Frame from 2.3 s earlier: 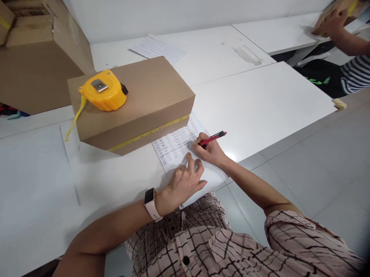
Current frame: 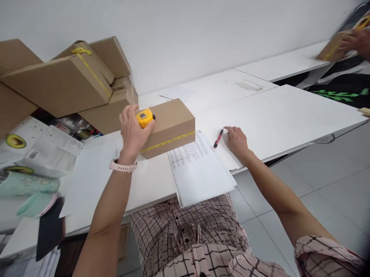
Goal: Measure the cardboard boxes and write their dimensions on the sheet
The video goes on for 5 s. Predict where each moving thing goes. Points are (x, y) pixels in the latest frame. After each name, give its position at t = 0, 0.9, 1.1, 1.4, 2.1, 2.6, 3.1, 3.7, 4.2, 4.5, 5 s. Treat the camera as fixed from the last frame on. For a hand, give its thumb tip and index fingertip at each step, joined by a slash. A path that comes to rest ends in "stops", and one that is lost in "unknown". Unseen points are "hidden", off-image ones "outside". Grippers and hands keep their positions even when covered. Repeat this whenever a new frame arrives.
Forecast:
yellow tape measure: (145, 118) (130, 119) (122, 123) (103, 133) (116, 129) (133, 154) (171, 164) (127, 165) (119, 136) (155, 150) (179, 163)
cardboard box with yellow tape: (168, 127) (168, 127) (168, 127) (168, 127) (168, 127) (168, 127) (168, 127) (168, 127) (162, 121) (158, 119) (156, 118)
left hand: (152, 120)/(140, 108) (127, 111)/(127, 110) unknown
right hand: (231, 136)/(223, 129) (179, 91)/(184, 93) (192, 93)/(195, 93) (183, 108)/(184, 107) (177, 107)/(178, 112) (174, 85)/(176, 93) (155, 102)/(162, 106) (181, 87)/(180, 97) (173, 91)/(177, 99) (160, 87)/(160, 96) (154, 79)/(159, 95)

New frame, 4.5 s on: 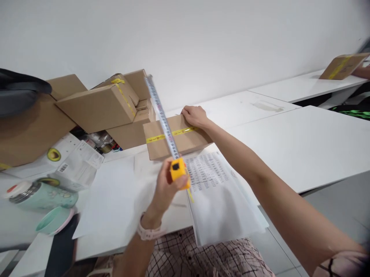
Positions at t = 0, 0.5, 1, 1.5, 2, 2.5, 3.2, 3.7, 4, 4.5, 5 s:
yellow tape measure: (179, 172) (204, 189) (208, 191) (200, 195) (196, 206) (198, 215) (202, 213) (168, 148) (173, 141) (173, 136) (173, 136)
cardboard box with yellow tape: (177, 137) (175, 136) (174, 137) (174, 137) (171, 137) (175, 150) (180, 144) stops
red and black pen: (241, 165) (241, 165) (241, 165) (241, 165) (241, 165) (241, 165) (241, 165) (241, 165) (243, 161) (246, 169) (233, 167)
left hand: (186, 174)/(179, 161) (211, 189)/(203, 179) (219, 194)/(210, 182) (209, 198)/(202, 183) (205, 212)/(195, 192) (208, 227)/(196, 201) (211, 227)/(188, 188) (182, 158)/(165, 137) (181, 140)/(171, 135) (214, 182)/(217, 174) (238, 218)/(231, 188)
right hand: (184, 110)/(183, 117) (180, 103)/(181, 116) (176, 111)/(185, 119) (176, 110)/(186, 119) (177, 106)/(185, 119) (190, 141)/(189, 144) (207, 149)/(203, 142) (237, 152)/(244, 153) (244, 158)/(238, 156) (248, 159)/(236, 165) (215, 167)/(220, 169)

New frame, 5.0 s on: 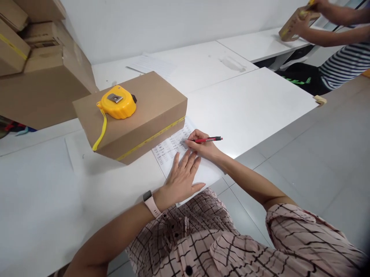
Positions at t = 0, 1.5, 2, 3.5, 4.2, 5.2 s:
red and black pen: (205, 140) (206, 136) (206, 135) (206, 135) (217, 133) (216, 139)
left hand: (206, 182)/(200, 158) (205, 184)/(199, 159) (205, 184)/(199, 159) (205, 184)/(199, 159) (204, 183)/(200, 161) (132, 116)/(113, 99)
right hand: (184, 141)/(190, 141) (190, 143)/(199, 145) (190, 142)/(199, 144) (192, 142)/(200, 144) (214, 127)/(208, 125) (220, 124)/(212, 120)

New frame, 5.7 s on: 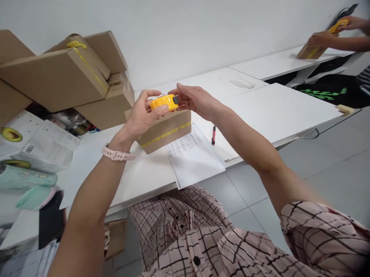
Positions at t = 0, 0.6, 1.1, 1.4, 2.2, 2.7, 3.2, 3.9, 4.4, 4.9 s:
yellow tape measure: (164, 103) (102, 124) (113, 125) (115, 130) (132, 155) (170, 134) (177, 133) (139, 157) (134, 129) (172, 149)
cardboard box with yellow tape: (162, 125) (162, 125) (162, 125) (162, 125) (162, 125) (162, 125) (162, 125) (161, 125) (161, 114) (154, 110)
left hand: (168, 107)/(162, 94) (99, 117)/(102, 119) (112, 122)/(114, 121) (110, 125)/(116, 128) (128, 154)/(138, 145) (168, 124)/(173, 128) (176, 124)/(179, 128) (143, 153)/(135, 149) (144, 127)/(134, 122) (176, 147)/(173, 142)
right hand: (172, 80)/(170, 96) (186, 94)/(189, 93) (181, 105)/(182, 103) (174, 100)/(179, 103) (165, 87)/(169, 92) (141, 98)/(147, 101) (150, 96)/(153, 105) (179, 97)/(178, 101) (169, 87)/(165, 91) (158, 79)/(161, 92)

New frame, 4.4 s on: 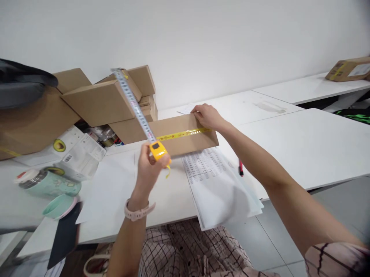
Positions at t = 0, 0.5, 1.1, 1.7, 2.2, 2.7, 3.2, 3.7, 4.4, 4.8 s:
yellow tape measure: (160, 152) (195, 177) (193, 178) (197, 200) (201, 208) (205, 225) (166, 192) (157, 187) stops
cardboard box with yellow tape: (184, 135) (177, 131) (177, 132) (175, 136) (183, 146) (185, 143) stops
red and black pen: (240, 167) (240, 167) (240, 167) (240, 167) (240, 167) (241, 164) (241, 162) (260, 158) (241, 166) (242, 165)
left hand: (171, 154)/(160, 145) (201, 178)/(196, 169) (202, 184)/(195, 172) (206, 211)/(196, 186) (208, 222)/(201, 195) (213, 242)/(198, 198) (175, 198)/(157, 178) (192, 193)/(191, 182) (243, 207)/(234, 184) (241, 203)/(232, 183)
right hand: (196, 112)/(191, 115) (186, 105)/(186, 115) (182, 109)/(187, 116) (180, 108)/(187, 117) (203, 142)/(199, 139) (229, 160)/(223, 155) (239, 158)/(244, 155) (248, 160)/(247, 154) (221, 164)/(228, 168) (221, 164)/(231, 169)

